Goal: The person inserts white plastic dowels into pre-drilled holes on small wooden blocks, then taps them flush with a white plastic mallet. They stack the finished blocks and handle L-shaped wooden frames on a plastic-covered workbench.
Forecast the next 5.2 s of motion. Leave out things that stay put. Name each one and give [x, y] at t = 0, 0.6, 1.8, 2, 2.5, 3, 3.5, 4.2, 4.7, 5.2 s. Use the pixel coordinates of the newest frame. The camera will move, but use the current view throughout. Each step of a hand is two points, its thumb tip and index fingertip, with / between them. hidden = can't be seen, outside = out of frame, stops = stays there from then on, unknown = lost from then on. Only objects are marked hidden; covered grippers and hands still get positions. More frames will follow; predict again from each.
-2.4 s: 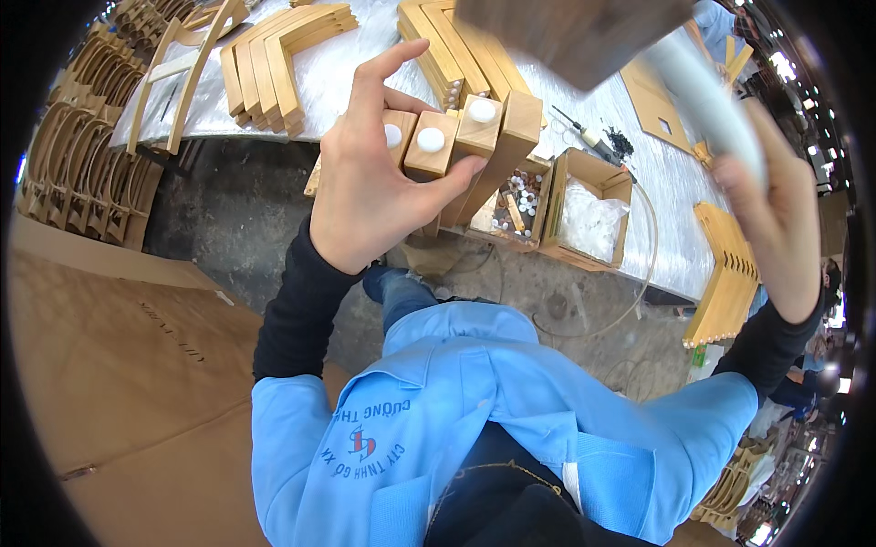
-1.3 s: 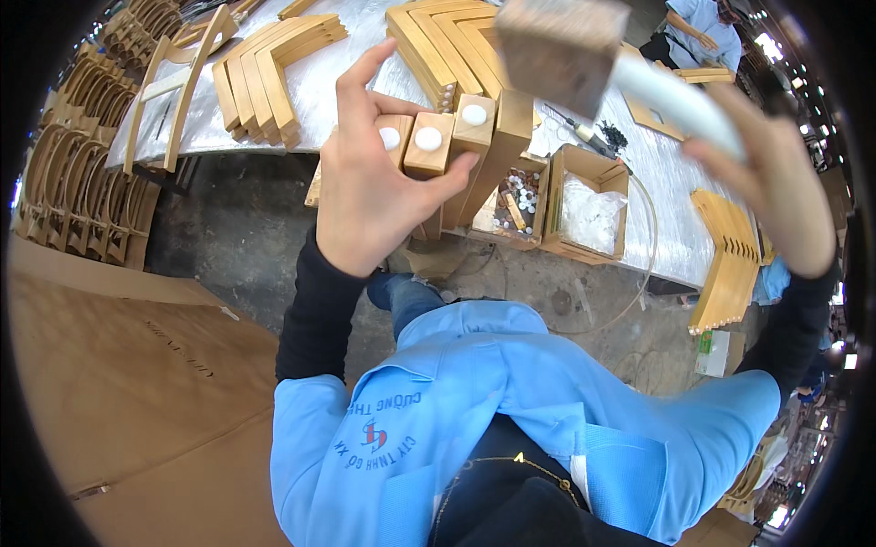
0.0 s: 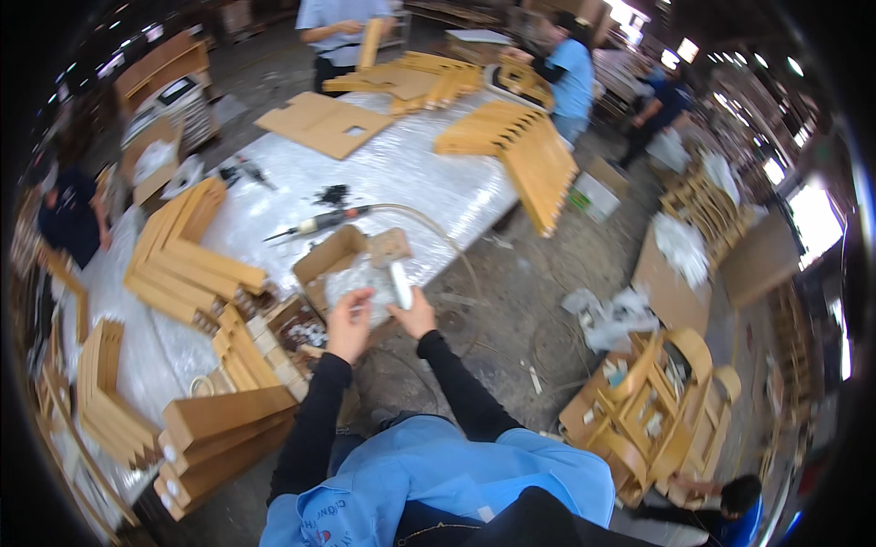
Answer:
white-handled mallet: [396, 267] [411, 270] [213, 425] [173, 470] [156, 477] [183, 407] [178, 398] [180, 369] [157, 355] [168, 380]
white plastic cap: hidden hidden [278, 461] [259, 470] [144, 411] [172, 413] stops
left hand: [369, 306]/[370, 294] [360, 298]/[358, 287] [291, 473]/[253, 465] [267, 481]/[235, 476] [146, 433]/[144, 403] [169, 424]/[171, 401] [170, 424]/[174, 401] [168, 425]/[170, 400] [172, 425]/[171, 406] [176, 430]/[173, 410]
right hand: [387, 305]/[406, 289] [383, 302]/[398, 285] [277, 458]/[264, 447] [257, 468]/[253, 460] [245, 434]/[232, 424] [273, 425]/[251, 407] [269, 409]/[258, 388] [257, 344]/[268, 313] [226, 344]/[223, 279] [237, 342]/[233, 283]

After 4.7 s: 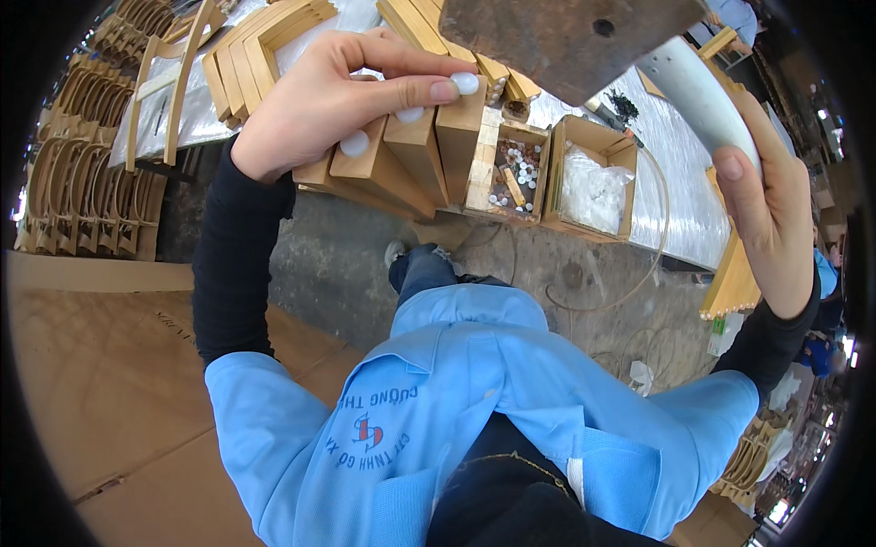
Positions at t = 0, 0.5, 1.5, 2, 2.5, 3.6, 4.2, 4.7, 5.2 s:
white-handled mallet: [650, 55] [606, 69] [610, 72] hidden hidden [620, 162] [608, 205] stops
left hand: [448, 93]/[454, 81] [444, 102]/[447, 87] [454, 154]/[412, 73] [458, 149]/[390, 46] [456, 150]/[393, 41] [462, 143]/[424, 35] [457, 203]/[517, 107] [455, 230]/[496, 138] [480, 236]/[526, 150]
right hand: [702, 148]/[697, 100] [686, 151]/[683, 107] [703, 134]/[697, 98] [785, 107]/[783, 83] unknown

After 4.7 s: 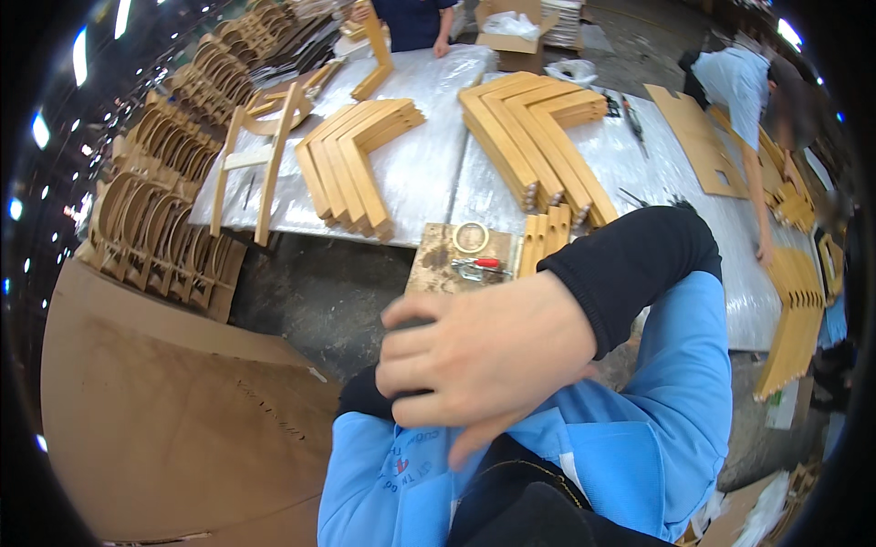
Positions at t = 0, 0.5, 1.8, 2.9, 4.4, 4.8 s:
left hand: [583, 391]/[617, 334] [597, 392]/[633, 338] [585, 372]/[617, 333] [577, 382]/[601, 370] [580, 369]/[607, 370] [439, 316]/[461, 313]
right hand: [464, 463]/[428, 403] [502, 418]/[462, 387] [541, 185]/[537, 160] [594, 293]/[602, 287] [605, 295]/[606, 290] [658, 261]/[663, 269]

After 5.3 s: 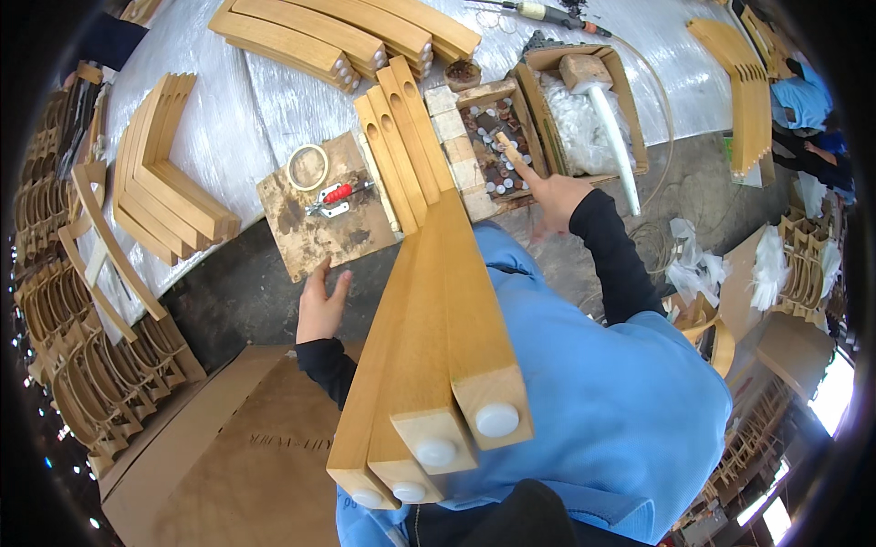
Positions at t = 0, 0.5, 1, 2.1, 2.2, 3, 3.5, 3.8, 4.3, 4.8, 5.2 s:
white plastic cap: [497, 420] [497, 420] [497, 420] [497, 420] [497, 420] [497, 420] [497, 420] [529, 353] [512, 305] [548, 346] [580, 308]
bundle of L-shaped wooden legs: [435, 280] [435, 280] [435, 280] [435, 280] [435, 280] [426, 284] [418, 274] [418, 265] [423, 251] [431, 233] [452, 248]
red-handled toggle clamp: [335, 198] [335, 198] [335, 198] [335, 202] [335, 200] [318, 208] [320, 209] [309, 214] stops
small wooden stick: [509, 148] [509, 148] [504, 140] [483, 93] stops
left hand: [346, 275]/[326, 259] [341, 253]/[321, 235] [355, 253]/[334, 239] [362, 176]/[356, 174] [363, 180]/[354, 184] [236, 229]/[254, 240] [260, 231]/[248, 237] [373, 231]/[375, 212] [398, 249]/[395, 221] [446, 294]/[406, 232] [463, 289]/[425, 233]
right hand: [537, 233]/[533, 171] [544, 224]/[545, 163] [509, 154]/[521, 151] [412, 136]/[391, 172] [362, 202]/[349, 240] [333, 326]/[369, 330] [332, 308]/[343, 318] [400, 209]/[370, 207] [439, 323]/[397, 217] [458, 321]/[467, 244] [426, 351]/[508, 245]

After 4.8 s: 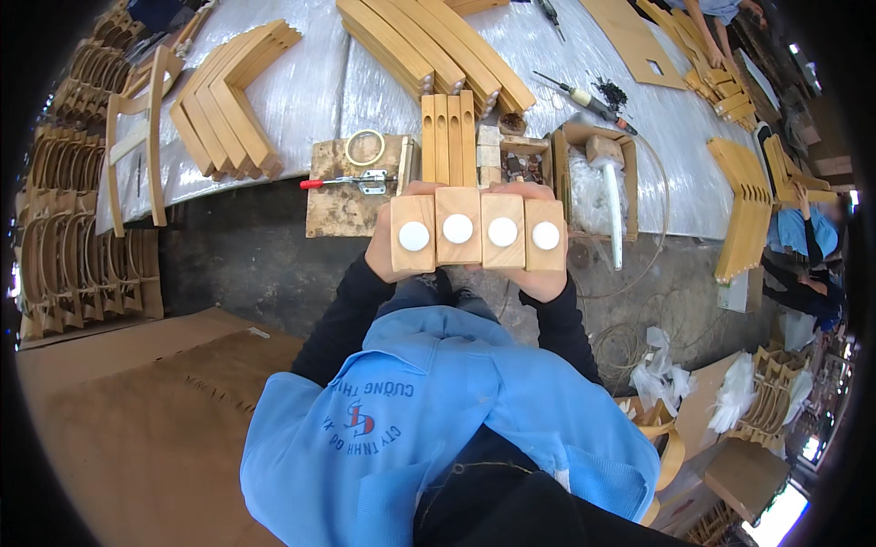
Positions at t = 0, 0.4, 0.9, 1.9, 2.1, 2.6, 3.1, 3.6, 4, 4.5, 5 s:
white plastic cap: [546, 235] [569, 233] [648, 165] hidden hidden hidden hidden hidden hidden hidden hidden
bundle of L-shaped wooden legs: [465, 198] [474, 219] [469, 199] [432, 146] [393, 167] [316, 147] [283, 97] [306, 67] [314, 57] [309, 36] [305, 39]
left hand: [458, 251]/[447, 192] [474, 247]/[460, 198] [400, 217]/[412, 233] [300, 126]/[345, 96] [306, 136]/[336, 134] [265, 105]/[291, 109] [269, 52]/[288, 61] [299, 26]/[313, 35] [311, 17]/[324, 28] [310, 0]/[320, 10] outside/[324, 8]
right hand: [470, 252]/[499, 188] [433, 275]/[519, 219] [428, 180]/[580, 199] [687, 295]/[703, 250] [590, 192]/[594, 174] [477, 129]/[492, 131] [384, 98]/[413, 125] [387, 78]/[410, 109] [392, 71]/[406, 96] [375, 60]/[389, 86] [364, 66]/[380, 82]

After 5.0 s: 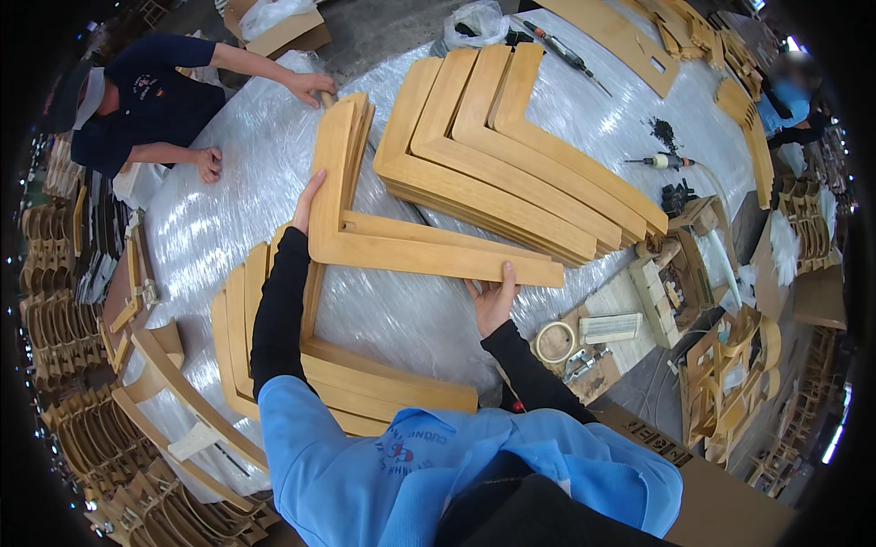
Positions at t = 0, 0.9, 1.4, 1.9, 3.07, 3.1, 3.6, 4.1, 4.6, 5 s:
bundle of L-shaped wooden legs: [376, 249] [399, 208] [410, 207] [398, 203] [471, 317] stops
bundle of L-shaped wooden legs: [331, 369] [331, 369] [331, 369] [331, 369] [331, 369] [331, 369] [339, 376] [337, 383] [356, 386] [421, 433]
left hand: [323, 172]/[339, 176] [310, 183]/[295, 178] [329, 175]/[331, 169] [330, 186]/[340, 175] [353, 419]/[340, 414] [374, 430]/[365, 424] [454, 402]/[463, 393] [462, 426]/[439, 392] [441, 409]/[417, 364] [451, 422]/[462, 379]
right hand: [510, 262]/[508, 256] [570, 261]/[575, 257] [581, 254]/[586, 258] [540, 263]/[558, 247] [441, 395]/[449, 375] [445, 394]/[454, 376] [475, 379]/[455, 386] [463, 391]/[465, 381] [492, 390]/[512, 356] [516, 461]/[554, 390]

